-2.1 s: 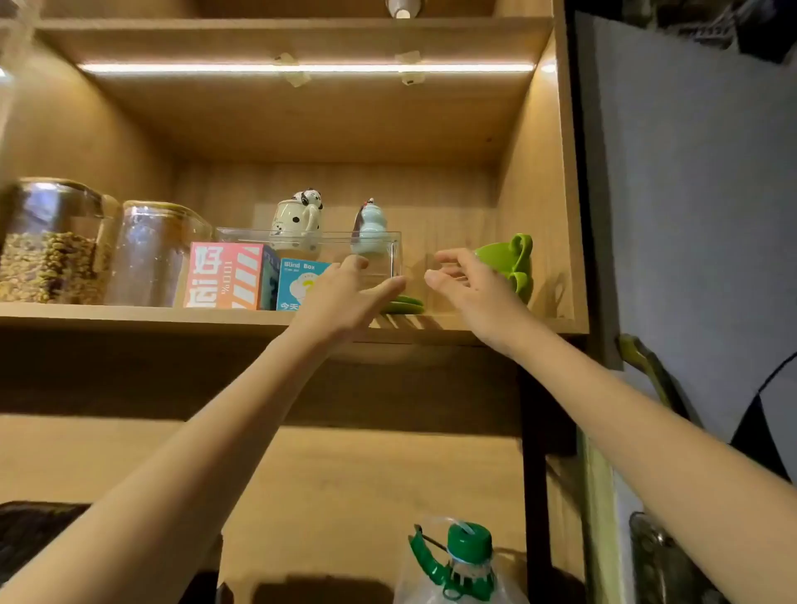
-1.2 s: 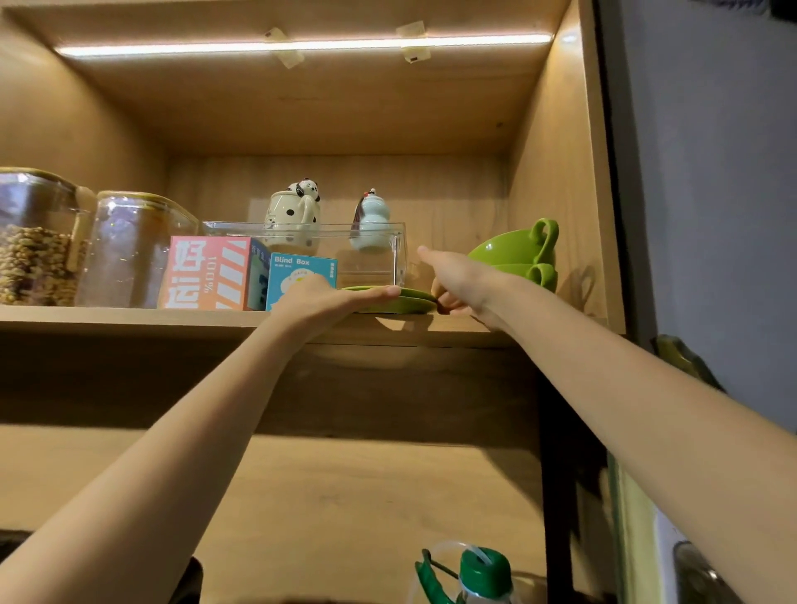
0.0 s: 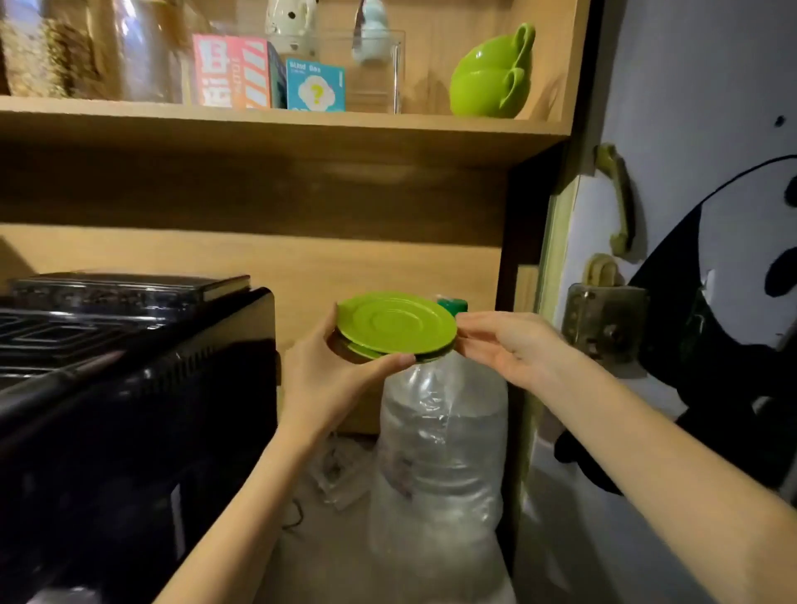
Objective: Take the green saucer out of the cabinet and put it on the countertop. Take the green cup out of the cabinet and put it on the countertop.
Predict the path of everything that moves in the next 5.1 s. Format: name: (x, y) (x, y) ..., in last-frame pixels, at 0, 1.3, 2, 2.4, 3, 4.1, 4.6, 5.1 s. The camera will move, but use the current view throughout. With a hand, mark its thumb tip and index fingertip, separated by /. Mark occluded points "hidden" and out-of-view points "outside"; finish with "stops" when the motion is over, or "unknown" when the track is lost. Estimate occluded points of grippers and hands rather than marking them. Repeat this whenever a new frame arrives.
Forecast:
green saucer: (396, 323) outside stops
green saucer: (394, 346) outside stops
green cup: (491, 59) (491, 59) (491, 59) (491, 59) (491, 59) (491, 59) (491, 59) (502, 36)
left hand: (415, 357)/(340, 291) outside outside outside/(351, 581) (455, 308)/(454, 317) (492, 64)/(462, 39) (499, 68)/(485, 91) (497, 59)/(489, 75)
right hand: (453, 330)/(449, 327) outside outside (406, 566)/(404, 579) (467, 324)/(465, 332) (548, 39)/(536, 48) (546, 42)/(527, 63) (558, 12)/(536, 44)

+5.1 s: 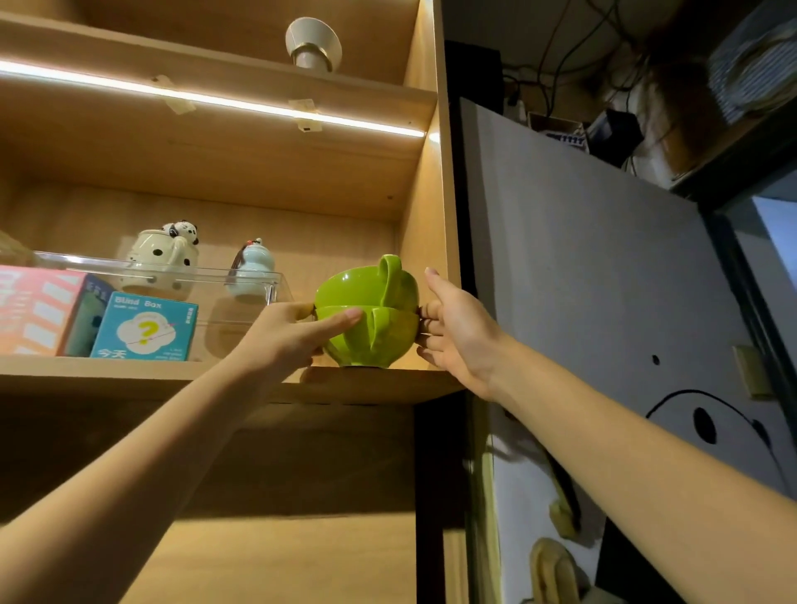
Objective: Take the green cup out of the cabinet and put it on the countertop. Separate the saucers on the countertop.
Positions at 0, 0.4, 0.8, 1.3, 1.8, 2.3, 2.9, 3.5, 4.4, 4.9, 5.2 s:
green cup: (366, 289) (361, 341) outside hidden hidden hidden hidden hidden hidden hidden hidden
green cup: (367, 336) (361, 406) outside hidden hidden hidden hidden hidden hidden hidden hidden
left hand: (360, 312)/(357, 326) (349, 384)/(347, 369) outside unknown
right hand: (423, 272)/(410, 296) (454, 308)/(431, 360) outside unknown

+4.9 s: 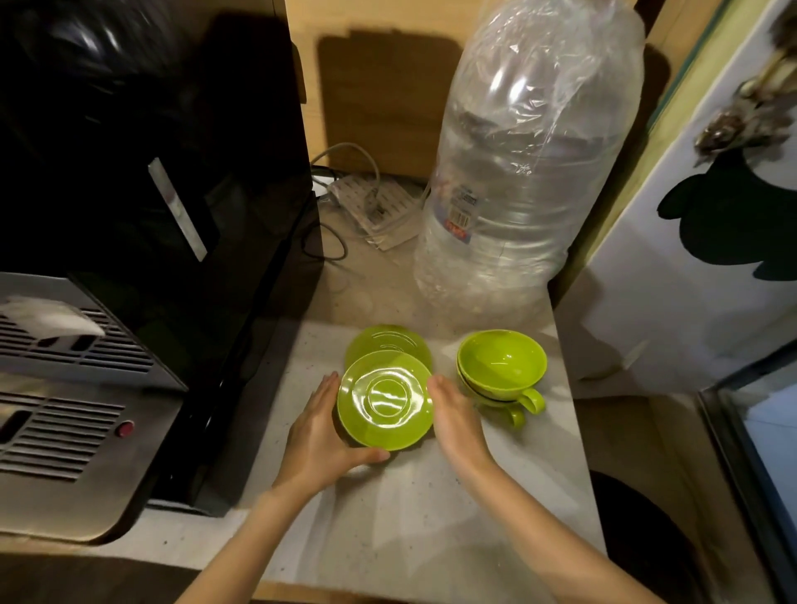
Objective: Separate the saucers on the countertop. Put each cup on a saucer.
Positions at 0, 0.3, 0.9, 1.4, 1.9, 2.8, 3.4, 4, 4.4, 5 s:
green saucer: (386, 400) (381, 447) (372, 451) (381, 446) (377, 447) (371, 461) stops
green cup: (501, 362) (501, 362) (501, 362) (501, 362) (501, 362) (501, 362) (500, 361) (397, 321) (388, 346) (391, 346)
left hand: (391, 457)/(342, 367) (385, 514)/(334, 409) (376, 524)/(326, 414) (409, 499)/(367, 387) (410, 504)/(356, 392) (478, 351)/(481, 357) (481, 379)/(462, 353) (374, 346)/(356, 324) (365, 369)/(349, 349) (357, 339)/(337, 325)
right hand: (430, 378)/(420, 374) (435, 426)/(424, 411) (419, 440)/(419, 416) (434, 438)/(433, 407) (411, 451)/(413, 422) (570, 357)/(558, 360) (536, 372)/(538, 381) (428, 340)/(432, 351) (415, 357)/(417, 369) (431, 347)/(431, 357)

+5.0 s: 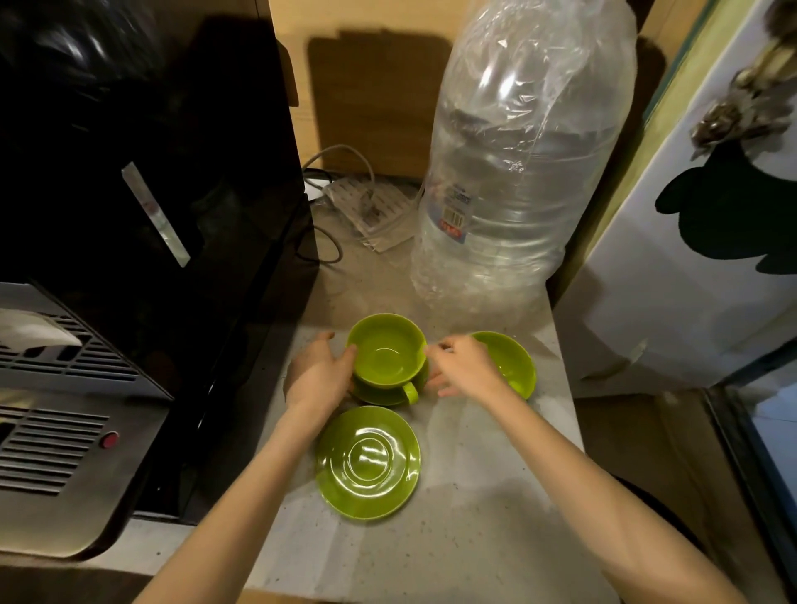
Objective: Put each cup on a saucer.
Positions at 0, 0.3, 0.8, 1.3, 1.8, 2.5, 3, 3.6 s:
green saucer: (367, 462) (367, 462) (367, 462) (367, 462) (367, 462) (367, 462) (367, 462) (374, 489)
green cup: (504, 365) (504, 365) (507, 368) (496, 364) (379, 423) (367, 452) (368, 448) (375, 463)
left hand: (351, 343)/(331, 329) (448, 362)/(454, 375) (476, 382)/(481, 385) (464, 374)/(474, 376) (351, 437)/(361, 430) (343, 476)/(345, 462) (318, 484)/(322, 480) (337, 510)/(338, 502)
right hand: (426, 350)/(427, 360) (513, 333)/(510, 349) (517, 374)/(512, 369) (513, 373)/(499, 363) (412, 421)/(415, 408) (401, 454)/(407, 433) (423, 455)/(417, 460) (421, 496)/(423, 483)

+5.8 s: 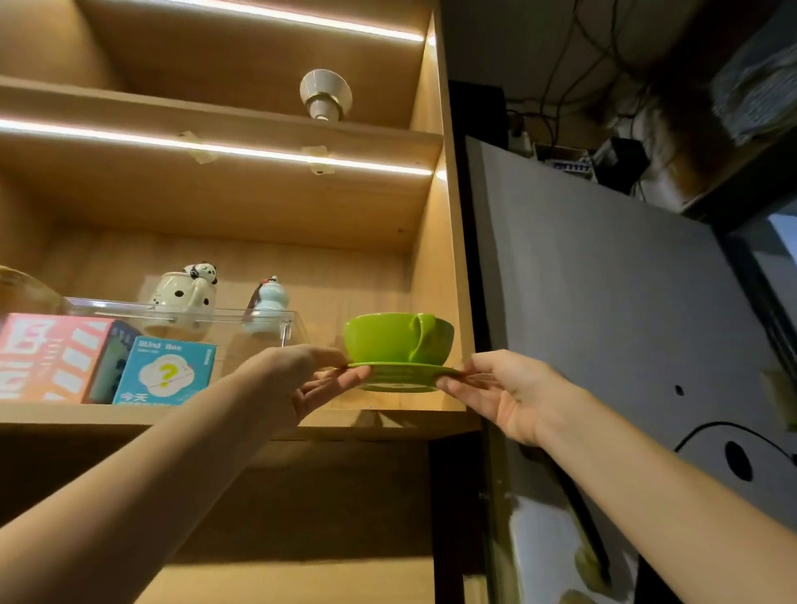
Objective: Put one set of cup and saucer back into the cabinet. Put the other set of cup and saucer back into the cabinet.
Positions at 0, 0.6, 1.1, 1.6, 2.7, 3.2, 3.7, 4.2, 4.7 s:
green saucer: (401, 375) (392, 395) (394, 402) (394, 404) stops
green cup: (398, 340) (389, 363) (392, 372) stops
left hand: (368, 352)/(369, 358) (359, 387)/(354, 389) (349, 378)/(361, 412) (381, 461)/(363, 387) (358, 478)/(353, 432) outside unknown

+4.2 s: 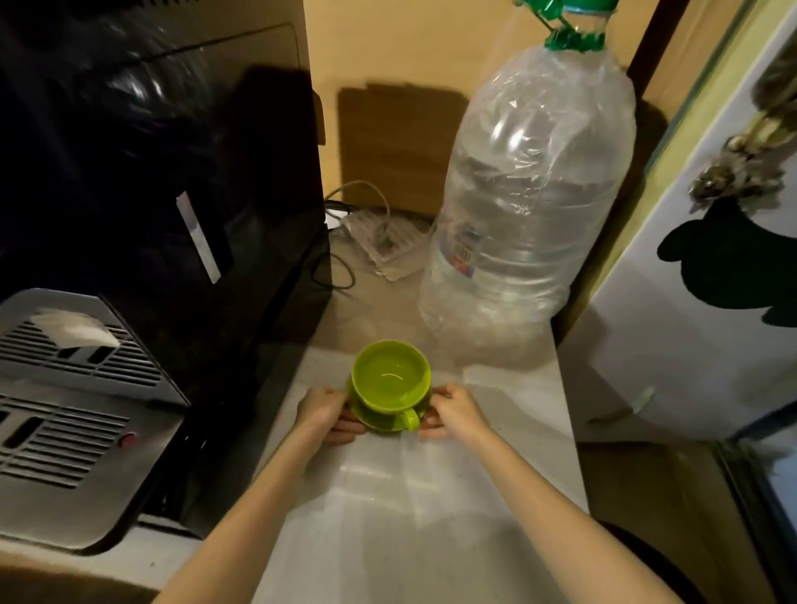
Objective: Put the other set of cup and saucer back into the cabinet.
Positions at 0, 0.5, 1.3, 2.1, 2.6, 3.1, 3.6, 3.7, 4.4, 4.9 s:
green saucer: (389, 403) (394, 403) (516, 125) hidden hidden outside outside outside outside outside
green cup: (391, 377) (398, 376) (526, 78) hidden hidden hidden hidden hidden hidden hidden
left hand: (348, 396)/(355, 409) (363, 400)/(361, 404) (460, 130)/(475, 129) unknown
right hand: (430, 402)/(425, 398) (429, 415)/(435, 399) (564, 156)/(560, 137) unknown

